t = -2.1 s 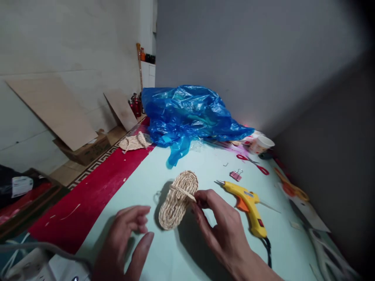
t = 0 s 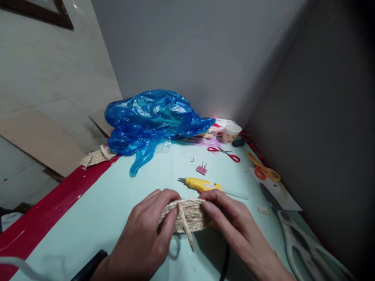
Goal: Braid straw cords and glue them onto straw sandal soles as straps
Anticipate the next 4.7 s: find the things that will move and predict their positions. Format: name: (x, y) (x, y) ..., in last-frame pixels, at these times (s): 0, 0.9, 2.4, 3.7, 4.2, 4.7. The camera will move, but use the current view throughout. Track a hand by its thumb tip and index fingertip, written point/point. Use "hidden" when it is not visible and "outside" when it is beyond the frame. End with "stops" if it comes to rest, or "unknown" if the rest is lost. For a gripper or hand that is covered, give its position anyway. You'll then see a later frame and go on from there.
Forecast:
woven straw sandal sole: (185, 215) (126, 204) (153, 206) hidden (123, 184) (123, 184)
left hand: (174, 206)/(181, 209) (119, 200)/(125, 200) (151, 196)/(149, 192) unknown
right hand: (203, 202)/(199, 212) (173, 181)/(171, 180) (175, 187)/(173, 188) unknown

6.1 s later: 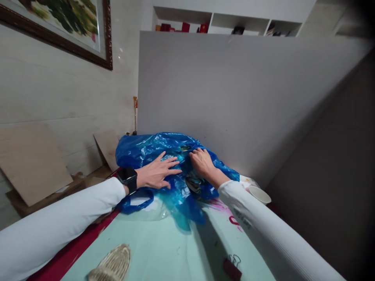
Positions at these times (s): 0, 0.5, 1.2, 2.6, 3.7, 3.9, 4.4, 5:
blue plastic bag: (170, 168) (168, 168) (172, 167) (169, 166) (167, 161) (164, 160) (165, 160) (163, 162)
pale straw husk strip: hidden hidden hidden (206, 184) (216, 183) (191, 209) (190, 205) (238, 234)
left hand: (169, 180)/(181, 171) (165, 139)/(163, 139) (161, 138)/(163, 136) (168, 179)/(181, 182) (178, 190)/(187, 185) (183, 189)/(184, 182) (186, 179)/(189, 173) (196, 190)/(199, 183)
right hand: (188, 161)/(188, 156) (189, 190)/(188, 187) unknown

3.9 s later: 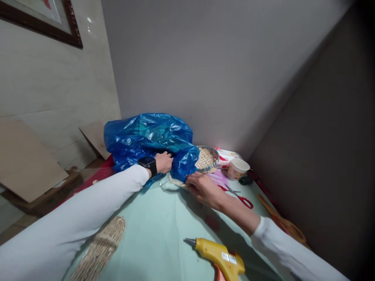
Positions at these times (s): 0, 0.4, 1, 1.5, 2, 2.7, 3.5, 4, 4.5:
pale straw husk strip: (178, 183) (179, 181) (210, 195) outside outside outside outside outside outside
left hand: (173, 168)/(173, 163) (173, 158)/(176, 154) (181, 167)/(184, 161) outside (187, 277)/(171, 273) outside outside outside outside
right hand: (194, 185)/(190, 190) (185, 184)/(186, 179) (210, 186)/(209, 189) outside outside/(244, 271) outside outside outside outside

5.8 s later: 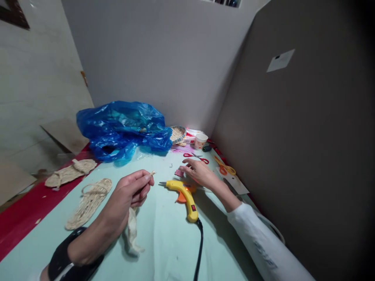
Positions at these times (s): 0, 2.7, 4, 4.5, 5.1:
pale straw husk strip: (133, 219) (144, 226) (163, 194) (161, 190) (162, 195)
pink binder clip: (179, 173) (150, 177) (144, 164) (146, 166) (150, 166)
left hand: (153, 175)/(152, 185) (159, 185)/(161, 199) (161, 186)/(171, 175) (160, 190)/(172, 175) (163, 190)/(171, 174)
right hand: (181, 167)/(182, 165) (165, 170)/(167, 158) (163, 182)/(165, 187) (162, 189)/(162, 193) (156, 193)/(156, 196)

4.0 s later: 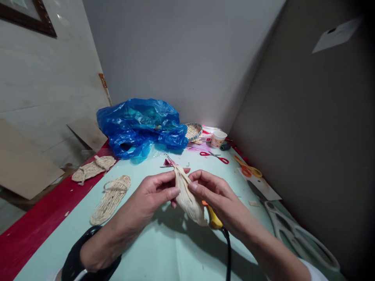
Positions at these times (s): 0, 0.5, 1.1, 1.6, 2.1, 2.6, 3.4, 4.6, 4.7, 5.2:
pale straw husk strip: (187, 197) (186, 192) (187, 198) (184, 197) (183, 199) (185, 202) (188, 196) (184, 203) (186, 204) (186, 209)
pink binder clip: (168, 162) (170, 165) (174, 165) (173, 167) (175, 168) (178, 172) (169, 165) (166, 161) (170, 163) (174, 164)
left hand: (186, 187)/(195, 175) (186, 192)/(196, 176) (189, 193)/(195, 174) (187, 192)/(196, 176) (190, 192)/(196, 176) (192, 195)/(199, 179) (173, 172)/(169, 192) (178, 177)/(181, 166) (183, 182)/(184, 167) (187, 187)/(189, 171)
right hand: (188, 183)/(189, 188) (187, 192)/(187, 196) (182, 196)/(181, 199) (183, 196)/(181, 201) (179, 195)/(177, 199) (182, 197)/(175, 200) (186, 187)/(189, 197) (183, 194)/(185, 198) (182, 192)/(185, 195) (184, 189)/(187, 198)

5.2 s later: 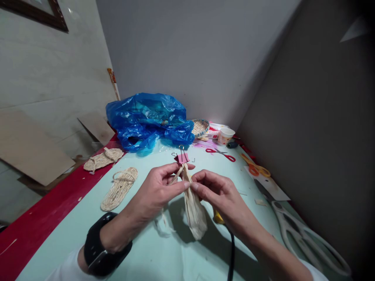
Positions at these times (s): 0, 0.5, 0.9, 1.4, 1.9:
pink binder clip: (182, 158) (185, 160) (185, 162) (186, 165) (183, 163)
left hand: (194, 180)/(196, 166) (197, 183)/(199, 169) (194, 185)/(201, 173) (197, 191)/(202, 177) (192, 180)/(198, 174)

